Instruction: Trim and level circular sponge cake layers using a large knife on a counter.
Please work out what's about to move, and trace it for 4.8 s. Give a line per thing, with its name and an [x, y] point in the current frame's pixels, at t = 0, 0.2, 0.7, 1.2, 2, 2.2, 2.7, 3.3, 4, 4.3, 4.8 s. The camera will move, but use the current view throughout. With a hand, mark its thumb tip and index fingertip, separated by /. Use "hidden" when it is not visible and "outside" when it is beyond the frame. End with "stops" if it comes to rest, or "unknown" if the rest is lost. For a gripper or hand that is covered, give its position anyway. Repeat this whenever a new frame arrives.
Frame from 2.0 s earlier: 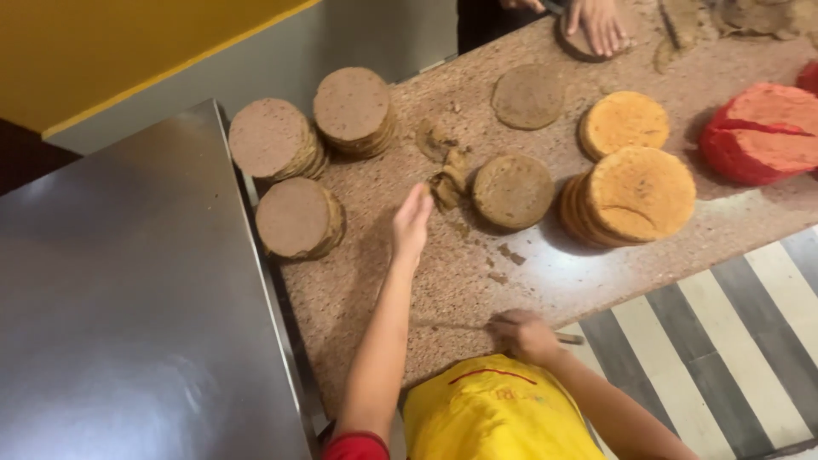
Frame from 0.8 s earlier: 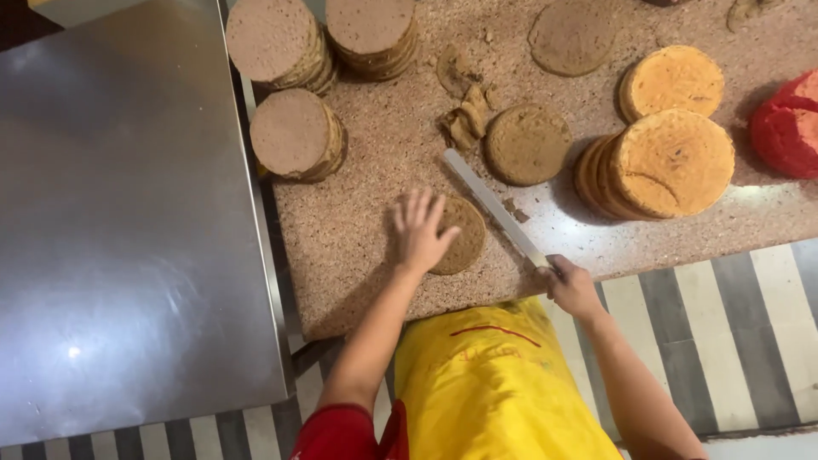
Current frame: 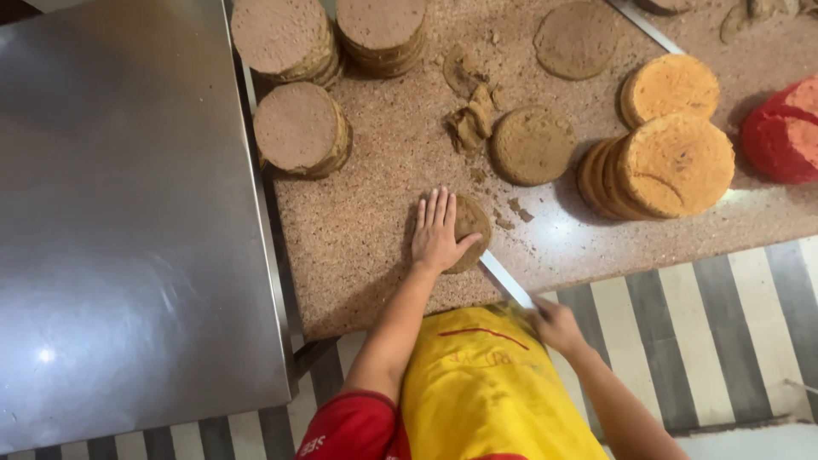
long serrated knife: [501, 275] [479, 272] [431, 277] [514, 242] [488, 247] [510, 269] [488, 278] [439, 281] [496, 238] [504, 272] [508, 274]
brown cake trimming: hidden hidden [431, 222] [494, 72] stops
left hand: [479, 239]/[449, 194] [481, 249]/[458, 198] [440, 228]/[440, 221] [477, 227]/[479, 198] [458, 205]/[433, 182] [462, 224]/[460, 195] [461, 216]/[454, 190] [457, 213]/[439, 185] [471, 217]/[460, 191] [465, 210]/[451, 190] [468, 215]/[460, 189]
right hand: [523, 307]/[518, 295] [495, 289]/[490, 276] [483, 305]/[477, 292] [548, 300]/[547, 293] [497, 261]/[494, 255] [532, 296]/[527, 292] [517, 312]/[515, 305] [492, 309]/[490, 303] [527, 295]/[527, 291] [526, 303]/[527, 299] [530, 301]/[531, 296]

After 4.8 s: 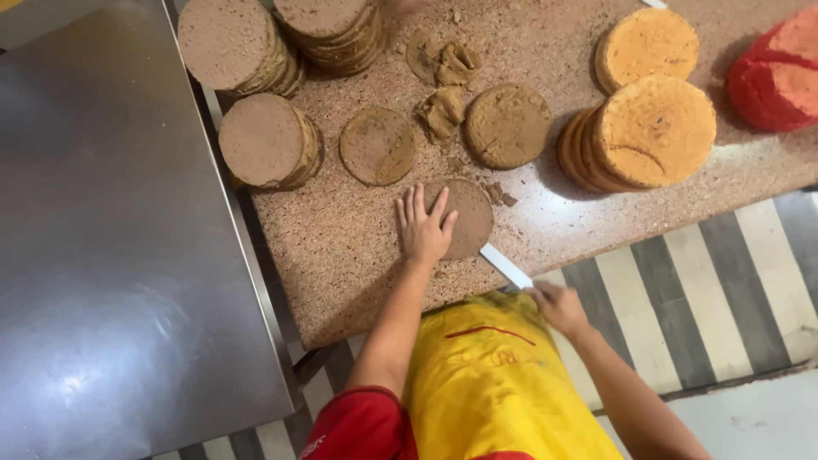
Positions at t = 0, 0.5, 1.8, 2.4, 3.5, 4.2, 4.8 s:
long serrated knife: [502, 264] [486, 282] [538, 240] [514, 272] [433, 286] [460, 239] [514, 241]
brown sponge cake: [454, 218] [456, 220] [444, 222] [445, 212] [278, 144] [271, 125] [271, 125]
brown sponge cake: [507, 125] [507, 125] [507, 125] [507, 125] [507, 125] [510, 141] [471, 184]
thin brown cake slice: [377, 146] [377, 146] [422, 178] hidden hidden hidden hidden
left hand: [454, 211]/[444, 186] [459, 215]/[445, 192] [427, 215]/[437, 205] [441, 210]/[393, 189] [261, 150]/[267, 144] [487, 147]/[463, 139] [424, 192]/[406, 177]
right hand: [527, 289]/[528, 284] [515, 311]/[516, 308] [559, 306]/[557, 311] [552, 340]/[543, 336] [483, 303]/[477, 286] [496, 282]/[495, 265] [544, 275]/[541, 262]

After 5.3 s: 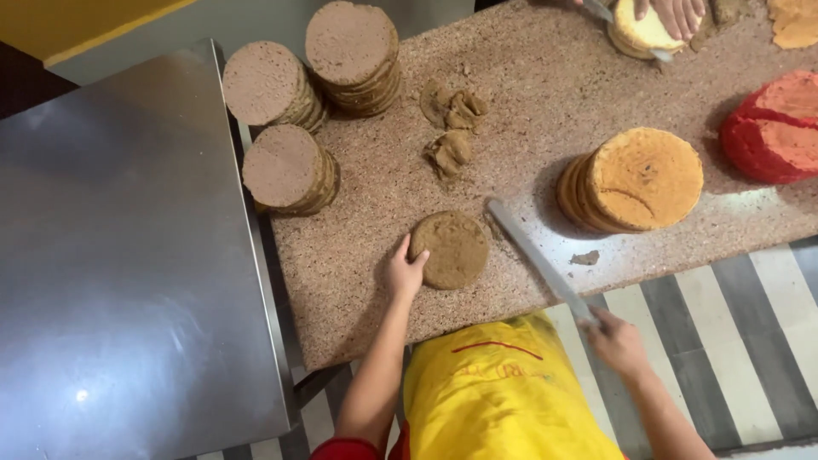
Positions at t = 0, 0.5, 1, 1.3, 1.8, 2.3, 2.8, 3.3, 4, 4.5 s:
long serrated knife: [543, 266] [515, 268] [484, 292] [480, 299] [484, 257] [477, 252] [480, 266] [477, 283] [444, 302] [498, 238]
brown cake trimming: hidden hidden hidden hidden [476, 167] [485, 140] stops
left hand: [429, 254]/[411, 235] [471, 252]/[444, 213] [474, 252]/[445, 214] [475, 274]/[472, 241] [453, 198]/[445, 169] [460, 242]/[451, 220] [441, 226]/[413, 213] [449, 237]/[435, 215] [457, 244]/[427, 215] [459, 228]/[453, 194]
right hand: [582, 322]/[592, 309] [562, 321]/[565, 309] [507, 316]/[506, 306] [522, 335]/[520, 321] [526, 297]/[530, 285] [512, 296]/[510, 289] [481, 272]/[483, 262] [490, 298]/[486, 286] [481, 324]/[475, 311] [538, 288]/[546, 280]

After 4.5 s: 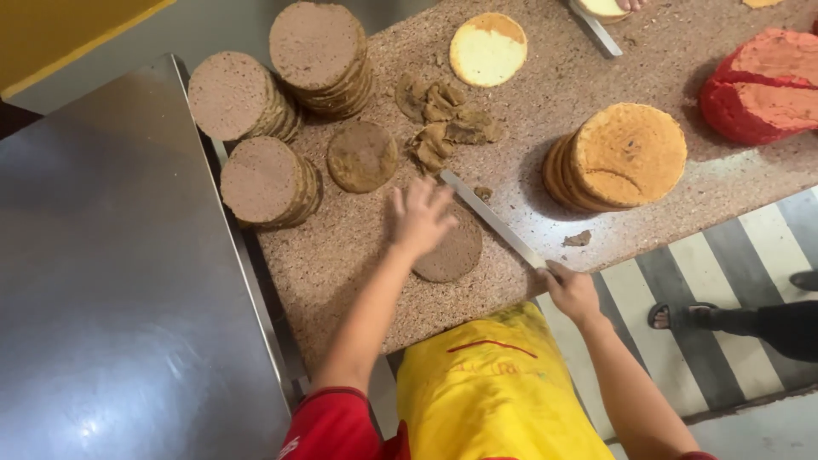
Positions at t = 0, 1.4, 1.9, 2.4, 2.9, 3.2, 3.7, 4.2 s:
long serrated knife: [496, 224] [483, 286] [466, 287] [565, 259] [540, 256] [541, 261] [535, 260] [542, 262]
brown sponge cake: [444, 244] [456, 242] [462, 249] [462, 249] [450, 231] [448, 233] [454, 235] [457, 232]
thin brown cake slice: [362, 156] [362, 156] [373, 167] [404, 163] hidden hidden hidden hidden
left hand: [456, 217]/[448, 182] [455, 233]/[446, 213] [377, 161]/[336, 149] [415, 194]/[413, 190] [488, 261]/[484, 231] [424, 225]/[400, 215] [424, 234]/[411, 227] [476, 266]/[469, 262]
right hand: [541, 271]/[548, 262] [516, 303]/[513, 300] [530, 324]/[528, 315] [600, 327]/[603, 325] [581, 314]/[585, 314] [581, 324]/[590, 325] stops

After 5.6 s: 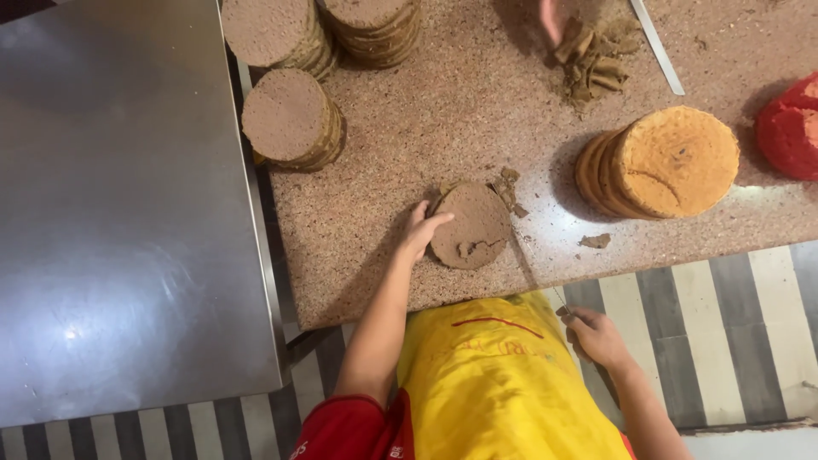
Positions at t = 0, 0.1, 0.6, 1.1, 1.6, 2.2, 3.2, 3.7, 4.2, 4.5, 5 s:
long serrated knife: [539, 271] [539, 269] [557, 268] [515, 245] [533, 262] [502, 253] [580, 186] [567, 261] [547, 277] [526, 248] [503, 253]
brown sponge cake: [469, 225] [472, 226] [467, 221] [284, 101] [275, 106] stops
golden sponge cake: hidden hidden hidden hidden hidden [656, 177] [527, 212] [515, 224] [507, 217] stops
left hand: [455, 215]/[446, 214] [457, 217]/[446, 206] [443, 209]/[454, 202] [263, 114]/[274, 101] [320, 195]/[327, 196] [517, 176]/[513, 168] [499, 208]/[496, 190] [539, 231]/[523, 182] [532, 226]/[511, 181] [540, 238]/[512, 180] [539, 233]/[517, 182]
right hand: [569, 318]/[559, 315] [568, 318]/[558, 317] [580, 318]/[568, 312] [566, 313]/[565, 300] [572, 325]/[570, 312] [557, 288]/[548, 270] [607, 246]/[617, 244] [601, 328]/[601, 320] [569, 325]/[571, 316] [549, 277]/[546, 264] [538, 284]/[533, 275]

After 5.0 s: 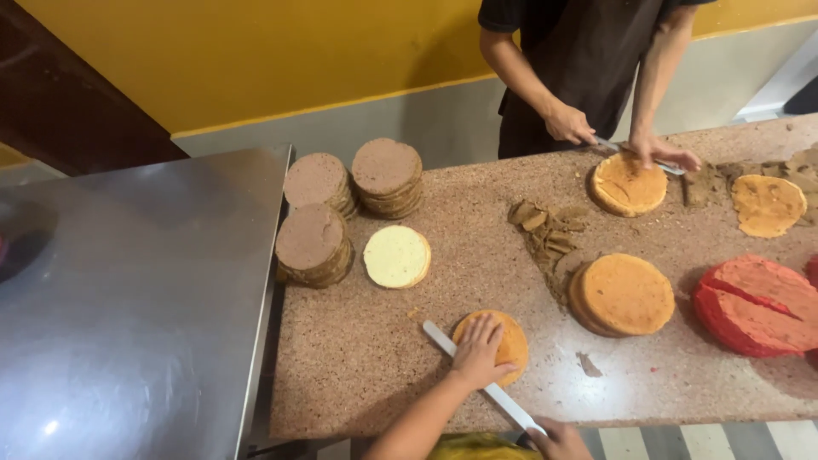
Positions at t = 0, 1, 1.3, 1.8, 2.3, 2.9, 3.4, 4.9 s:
long serrated knife: [495, 391] [552, 379] [546, 369] [551, 404] [523, 394] [505, 391] [432, 376] [543, 382]
left hand: [520, 368]/[501, 319] [514, 346]/[516, 318] [515, 346]/[517, 320] [513, 340]/[504, 319] [491, 313]/[474, 302] [494, 338]/[487, 314] [492, 336]/[478, 309] [505, 346]/[501, 319]
right hand: [529, 429]/[525, 420] [590, 453]/[590, 456] [588, 438]/[588, 439] [580, 447]/[574, 441] [543, 420]/[536, 424] [524, 410]/[521, 413] [492, 415]/[492, 421] [561, 411]/[559, 411]

